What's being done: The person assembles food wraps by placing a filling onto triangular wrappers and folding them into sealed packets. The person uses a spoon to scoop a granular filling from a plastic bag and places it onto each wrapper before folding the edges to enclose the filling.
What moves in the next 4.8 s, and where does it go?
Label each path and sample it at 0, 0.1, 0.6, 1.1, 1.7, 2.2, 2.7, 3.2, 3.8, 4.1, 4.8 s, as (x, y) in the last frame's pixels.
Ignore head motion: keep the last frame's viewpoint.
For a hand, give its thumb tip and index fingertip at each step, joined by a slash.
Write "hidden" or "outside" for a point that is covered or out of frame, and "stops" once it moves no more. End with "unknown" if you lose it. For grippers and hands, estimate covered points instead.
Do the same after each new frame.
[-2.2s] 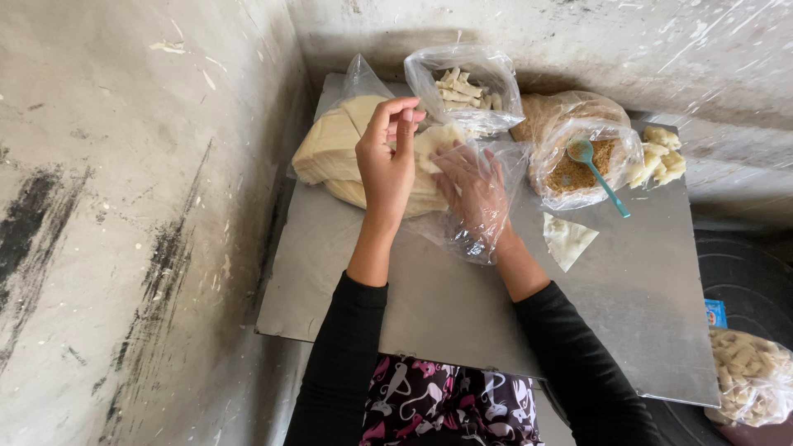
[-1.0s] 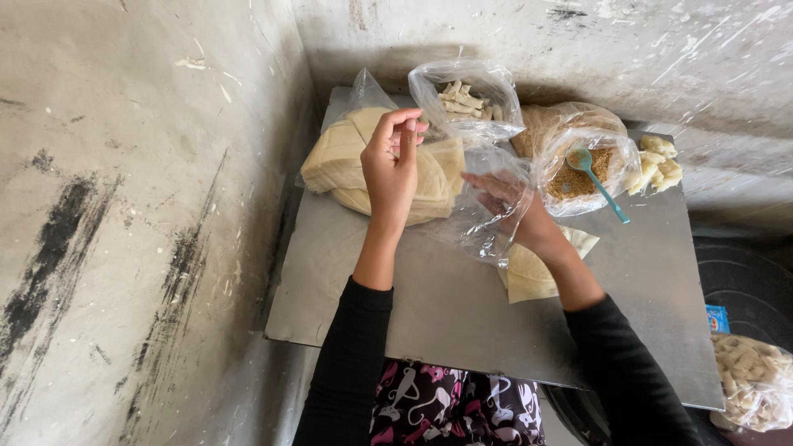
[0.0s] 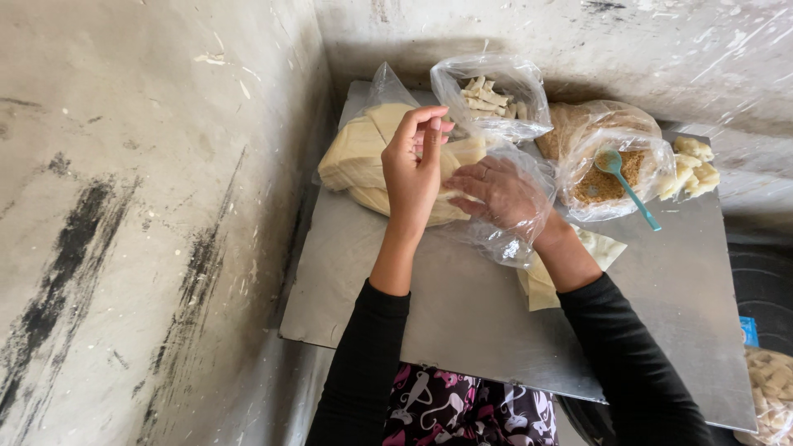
clear plastic bag of triangular wrappers: (375, 161) (373, 161) (371, 164) (376, 165) (378, 164) (377, 165) (377, 164) (387, 166) (416, 177) (434, 175) (431, 171)
left hand: (439, 118)/(444, 110) (439, 120)/(444, 111) (437, 122)/(443, 112) (442, 125)/(447, 116) (443, 125)/(448, 116) (444, 126)/(450, 117) (444, 123)/(449, 115) (473, 137)/(471, 121) (482, 236)/(490, 216) (447, 286)/(458, 215) (425, 203)/(438, 191)
right hand: (456, 204)/(450, 184) (455, 199)/(448, 183) (455, 200)/(451, 185) (452, 207)/(449, 190) (461, 195)/(440, 186) (451, 209)/(440, 195) (459, 189)/(451, 170) (580, 236)/(584, 218) (503, 225)/(497, 212) (502, 240)/(493, 237) (464, 246)/(447, 230)

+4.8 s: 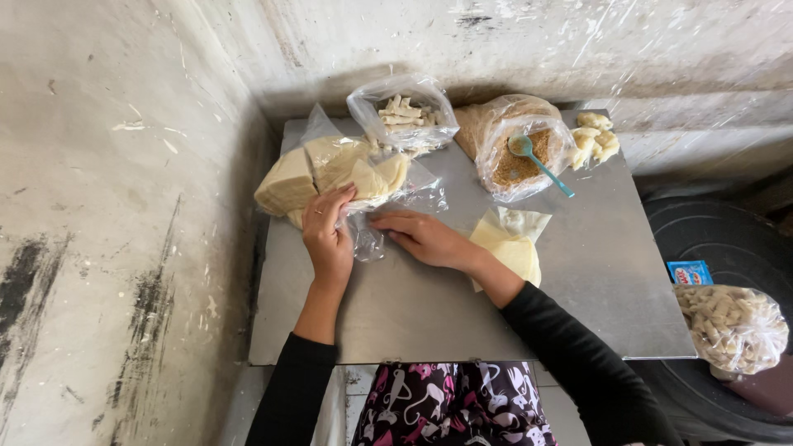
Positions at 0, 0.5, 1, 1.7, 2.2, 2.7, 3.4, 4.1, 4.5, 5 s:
clear plastic bag of triangular wrappers: (335, 173) (338, 188) (341, 193) (331, 194) stops
small stack of triangular wrappers: (509, 251) (509, 251) (509, 251) (512, 260) (447, 237) (449, 234) (451, 232) (446, 231) stops
left hand: (345, 204)/(352, 191) (339, 247)/(366, 234) (337, 274)/(369, 245) (507, 262)/(487, 238) (440, 236)/(433, 205) (443, 230)/(440, 194) (448, 218)/(446, 192) (454, 195)/(446, 182) stops
right hand: (392, 236)/(374, 224) (393, 161)/(373, 172) (458, 164)/(445, 156) (522, 216)/(521, 206) (522, 225)/(531, 207) (525, 210)/(533, 198) (471, 231)/(474, 203) (522, 171)/(522, 166) (577, 139)/(577, 134) (516, 103)/(527, 95)

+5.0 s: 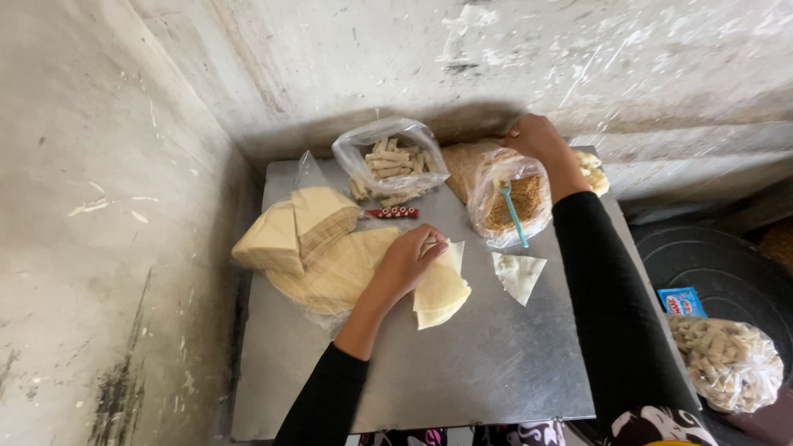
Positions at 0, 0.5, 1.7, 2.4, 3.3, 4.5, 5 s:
teal plastic spoon: (513, 213) (513, 213) (513, 213) (513, 213) (513, 213) (519, 190) (522, 195)
right hand: (502, 144)/(512, 135) (508, 142)/(525, 149) (516, 130)/(526, 143) (509, 146)/(511, 140) (508, 140)/(522, 133) (539, 196)/(539, 189) (460, 290)/(459, 277)

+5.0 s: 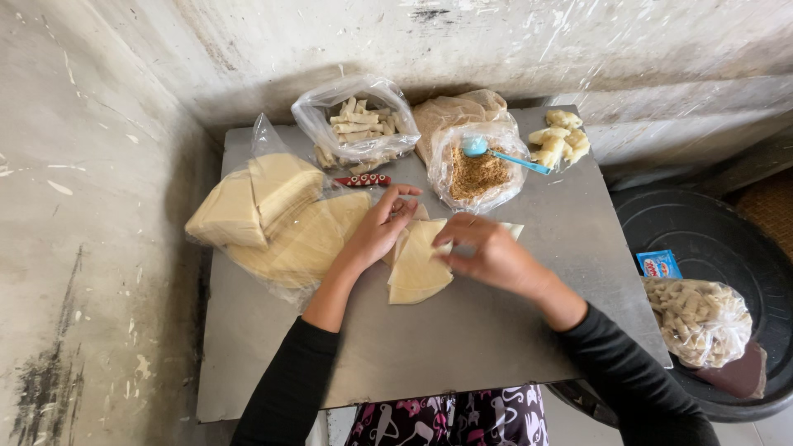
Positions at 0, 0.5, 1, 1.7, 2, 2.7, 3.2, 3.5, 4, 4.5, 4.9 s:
whitish paste-smeared wrapper: (512, 230) (512, 230) (512, 230) (512, 230) (512, 230) (512, 230) (512, 230) (512, 230) (492, 233) stops
single triangular wrapper: hidden (430, 239) (484, 236) (486, 280) (499, 282) stops
left hand: (415, 205)/(418, 196) (420, 207)/(419, 200) (448, 246)/(442, 238) (478, 283)/(483, 263) (478, 281)/(483, 263) (487, 286)/(474, 265) (488, 287)/(476, 280) (486, 282)/(477, 276) (478, 282)/(470, 273) stops
right hand: (438, 259)/(436, 245) (442, 235)/(439, 235) (502, 236)/(490, 226) (512, 301)/(483, 284) (508, 293)/(499, 272) (590, 179)/(566, 156) (592, 176)/(567, 161) (596, 174)/(572, 164) (518, 251)/(492, 245) (531, 257)/(506, 245) (534, 264)/(494, 247)

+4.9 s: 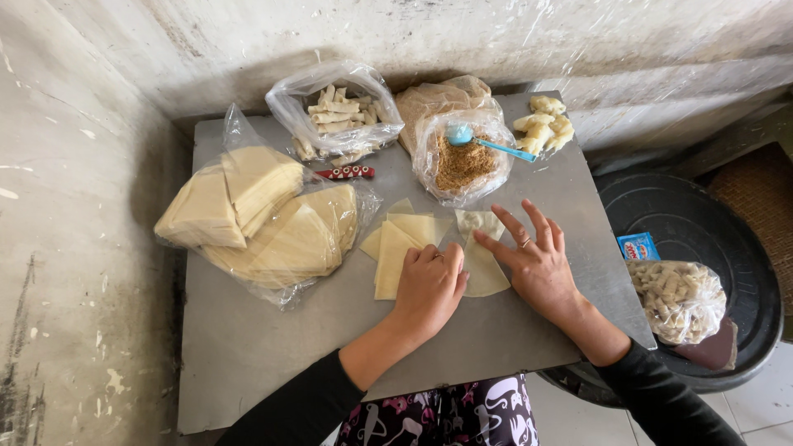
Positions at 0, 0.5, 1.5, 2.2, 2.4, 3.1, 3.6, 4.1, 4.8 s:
whitish paste-smeared wrapper: (480, 228) (479, 221) (479, 226) (476, 225) (476, 225) (510, 189) (511, 193) (412, 155) (272, 132)
left hand: (464, 273)/(456, 264) (464, 273)/(458, 261) (463, 268)/(466, 245) (461, 267)/(466, 245) (463, 268)/(465, 246) (463, 269)/(467, 247) (464, 266)/(464, 246) (468, 270)/(464, 258) (463, 272)/(461, 249)
right hand: (518, 251)/(478, 236) (528, 235)/(497, 223) (503, 240)/(501, 219) (521, 239)/(473, 225) (515, 249)/(472, 232) (548, 176)/(526, 170) (526, 192)/(526, 168) (434, 161)/(439, 144) (499, 148)/(501, 129)

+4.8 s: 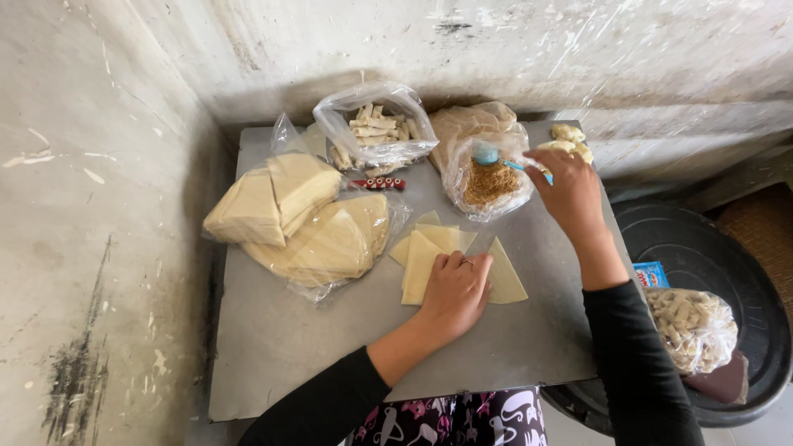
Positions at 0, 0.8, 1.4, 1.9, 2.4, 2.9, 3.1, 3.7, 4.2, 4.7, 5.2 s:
teal plastic spoon: (509, 162) (512, 166) (508, 181) (512, 172) (509, 174) (536, 182) (553, 218) (546, 289) (538, 300) (505, 184) (506, 190)
left hand: (487, 284)/(487, 262) (485, 284)/(486, 263) (482, 287)/(486, 270) (482, 287)/(485, 269) (482, 287)/(484, 271) (490, 293)/(487, 271) (499, 298)/(485, 271) (500, 298)/(483, 271) (494, 301)/(482, 274) (490, 301)/(487, 276) (493, 305)/(491, 288)
right hand: (527, 168)/(529, 151) (532, 177)/(533, 156) (519, 175)/(508, 178) (530, 166)/(530, 170) (531, 169)/(522, 169) (575, 176)/(554, 179) (599, 213)/(577, 215) (584, 300)/(567, 293) (559, 322)/(556, 313) (516, 203)/(537, 171) (520, 299)/(536, 293)

